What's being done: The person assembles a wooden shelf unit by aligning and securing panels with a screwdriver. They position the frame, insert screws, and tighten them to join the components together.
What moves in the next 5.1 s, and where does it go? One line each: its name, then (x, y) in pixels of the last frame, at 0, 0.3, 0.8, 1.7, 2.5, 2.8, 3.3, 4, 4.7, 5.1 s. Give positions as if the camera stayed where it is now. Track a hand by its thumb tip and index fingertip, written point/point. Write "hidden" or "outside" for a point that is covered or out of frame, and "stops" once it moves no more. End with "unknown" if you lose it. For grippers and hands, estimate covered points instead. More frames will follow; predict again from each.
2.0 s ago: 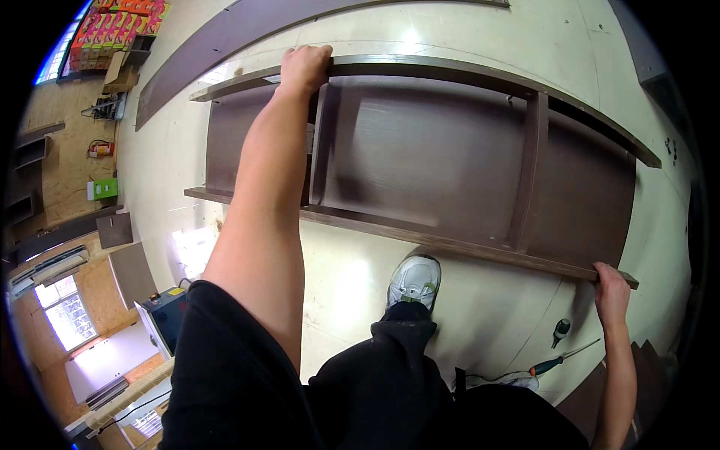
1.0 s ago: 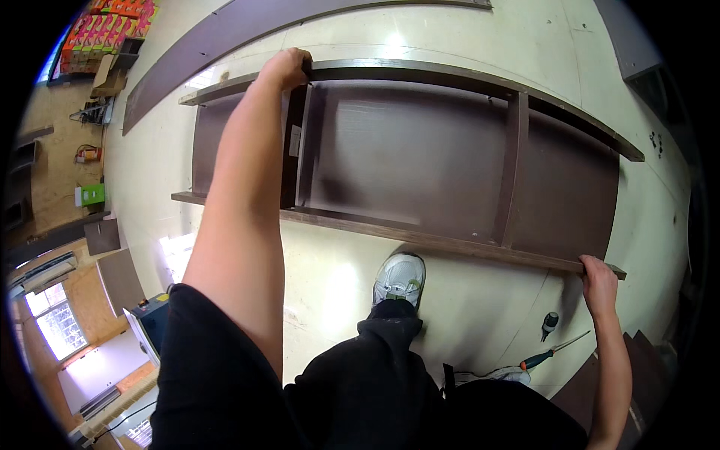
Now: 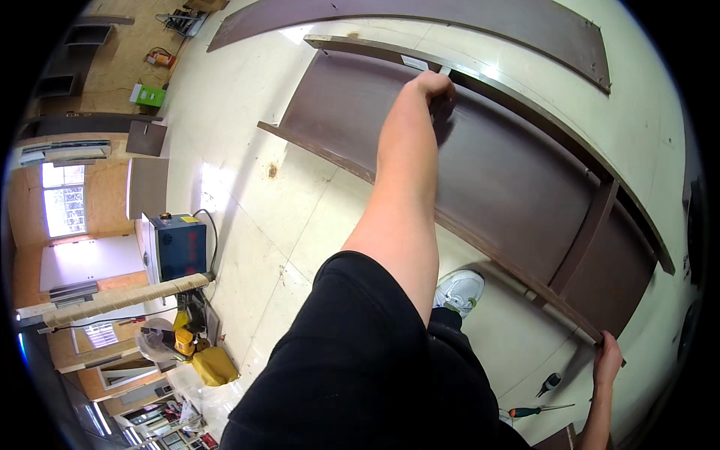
dark brown ladder-shaped wooden shelf frame: (495, 186) (493, 183) (496, 177) (531, 166) hidden hidden (615, 133) (559, 184) (508, 181) (511, 192)
left hand: (451, 95)/(450, 94) (443, 98)/(443, 95) (422, 88)/(422, 87) (400, 78)/(404, 79) unknown

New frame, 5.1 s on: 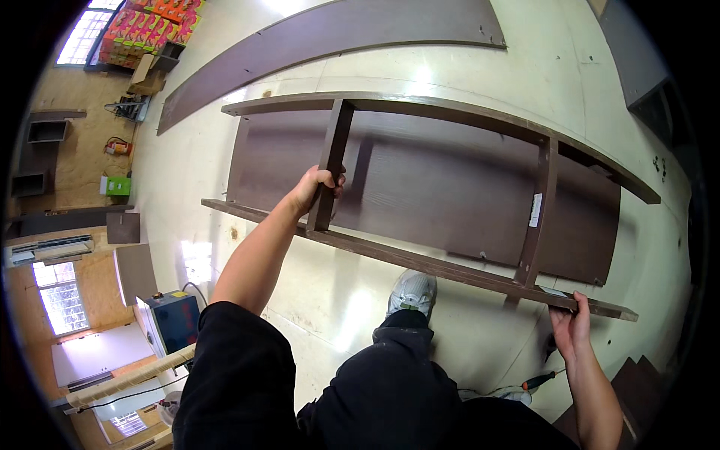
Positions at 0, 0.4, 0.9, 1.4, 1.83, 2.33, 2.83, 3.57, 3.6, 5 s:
dark brown ladder-shaped wooden shelf frame: (436, 183) (438, 177) (438, 181) (439, 179) (438, 179) (447, 178) (449, 174) (446, 177) (445, 175) (435, 176)
left hand: (331, 183)/(343, 172) (331, 174)/(343, 168) (330, 175)/(342, 170) (331, 173)/(342, 170) (327, 169)/(335, 171) (325, 167)/(335, 166) (325, 167)/(336, 164) (323, 166)/(334, 163) (322, 166)/(333, 163) (330, 168)/(338, 168)
right hand: (578, 291)/(567, 290) (578, 286)/(568, 285) (573, 289)/(562, 288) (574, 286)/(561, 283) (569, 283)/(557, 280) (572, 277)/(560, 276) (571, 275)/(557, 273) stops

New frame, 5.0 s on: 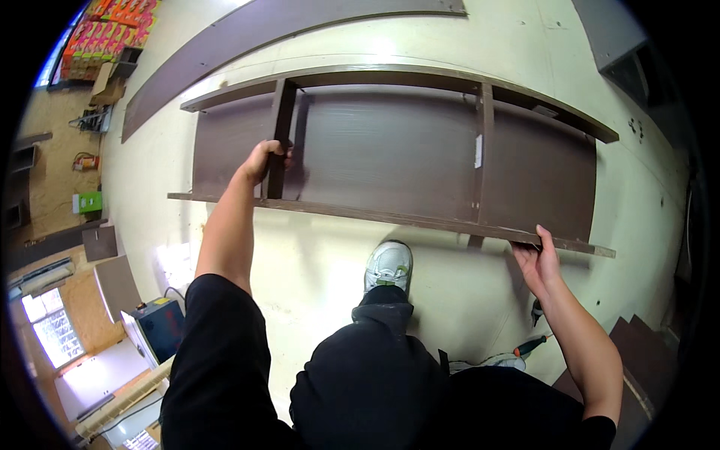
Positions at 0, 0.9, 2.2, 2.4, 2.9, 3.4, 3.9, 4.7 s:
dark brown ladder-shaped wooden shelf frame: (382, 144) (382, 141) (379, 144) (383, 144) (380, 143) (380, 143) (386, 146) (345, 137)
left hand: (281, 151)/(289, 150) (284, 152)/(292, 151) (282, 153)/(290, 151) (283, 152)/(295, 148) (281, 154)/(291, 149) (283, 154)/(294, 150) (236, 136)/(239, 136) (186, 104)/(206, 114)
right hand: (540, 224)/(527, 228) (549, 228)/(537, 232) (547, 229)/(534, 231) (550, 232)/(538, 234) (548, 231)/(536, 232) (546, 232)/(535, 233) (542, 229)/(531, 230) (566, 260)/(556, 263)

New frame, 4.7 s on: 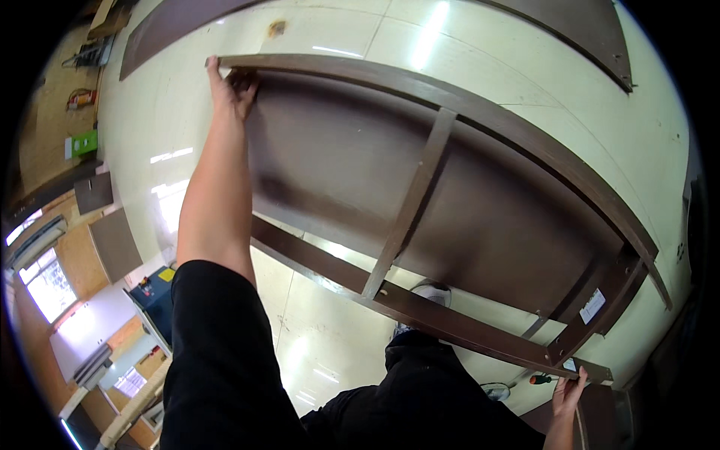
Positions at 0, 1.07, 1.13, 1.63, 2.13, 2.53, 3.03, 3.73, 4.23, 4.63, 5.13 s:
dark brown ladder-shaped wooden shelf frame: (495, 236) (486, 241) (487, 241) (489, 241) (480, 236) (487, 238) (488, 239) (484, 233) (485, 238) stops
left hand: (211, 58)/(241, 69) (203, 68)/(232, 71) (204, 67)/(234, 71) (214, 62)/(241, 64) (209, 69)/(233, 72) (207, 64)/(228, 70) (208, 58)/(227, 61) stops

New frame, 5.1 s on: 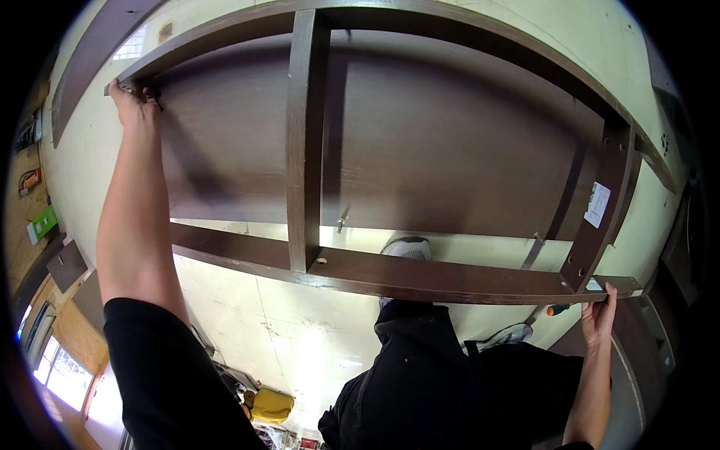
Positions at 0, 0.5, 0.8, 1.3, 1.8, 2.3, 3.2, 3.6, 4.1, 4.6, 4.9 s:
dark brown ladder-shaped wooden shelf frame: (444, 152) (450, 155) (446, 147) (456, 156) (469, 153) (469, 152) (467, 150) (433, 144) (453, 153) (592, 217) (592, 217)
left hand: (115, 79)/(129, 80) (167, 71)/(186, 67) (266, 36)/(306, 49) (305, 39)/(306, 47) (282, 67)/(274, 66) (268, 65)/(266, 62) (306, 88)/(277, 67) (379, 292)/(381, 286) (356, 236)/(360, 235) (419, 304)/(429, 296) (396, 299)/(405, 293)
right hand: (609, 281)/(600, 276) (617, 280)/(607, 274) (613, 273)/(603, 265) (607, 266)/(594, 260) (601, 263)/(587, 257) (595, 261)/(584, 257) (586, 254)/(575, 254) (588, 249)/(572, 257) (583, 246)/(564, 244) (569, 300)/(574, 299) (549, 295)/(565, 287)

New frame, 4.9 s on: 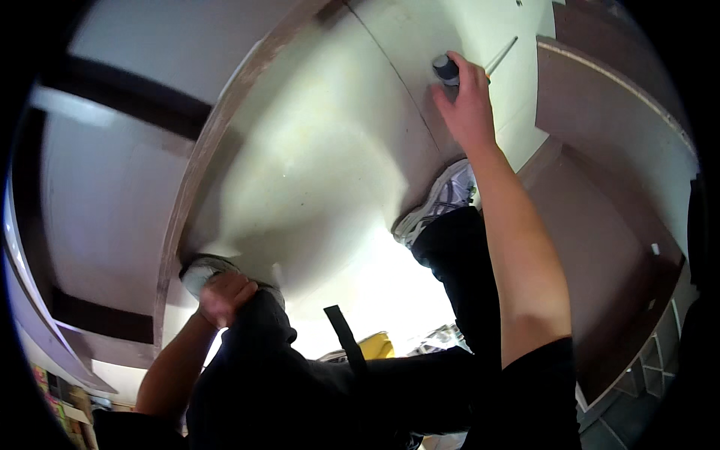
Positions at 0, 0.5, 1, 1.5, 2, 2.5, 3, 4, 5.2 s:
stubby black and green screwdriver: (447, 70) (555, 242) hidden hidden hidden hidden hidden hidden hidden
left hand: (248, 301)/(252, 287) (254, 223)/(265, 210) (209, 11)/outside (215, 3)/outside (120, 39)/(128, 15) (107, 86)/(139, 38) (192, 60)/(198, 49) (379, 302)/(380, 293) (559, 193)/(548, 201)
right hand: (441, 85)/(453, 55) (530, 236)/(532, 214) (236, 336)/(235, 342) (331, 304)/(326, 303) (450, 247)/(448, 247) (401, 265)/(395, 268) (293, 374)/(287, 370) (365, 324)/(362, 322) (586, 162)/(588, 159)

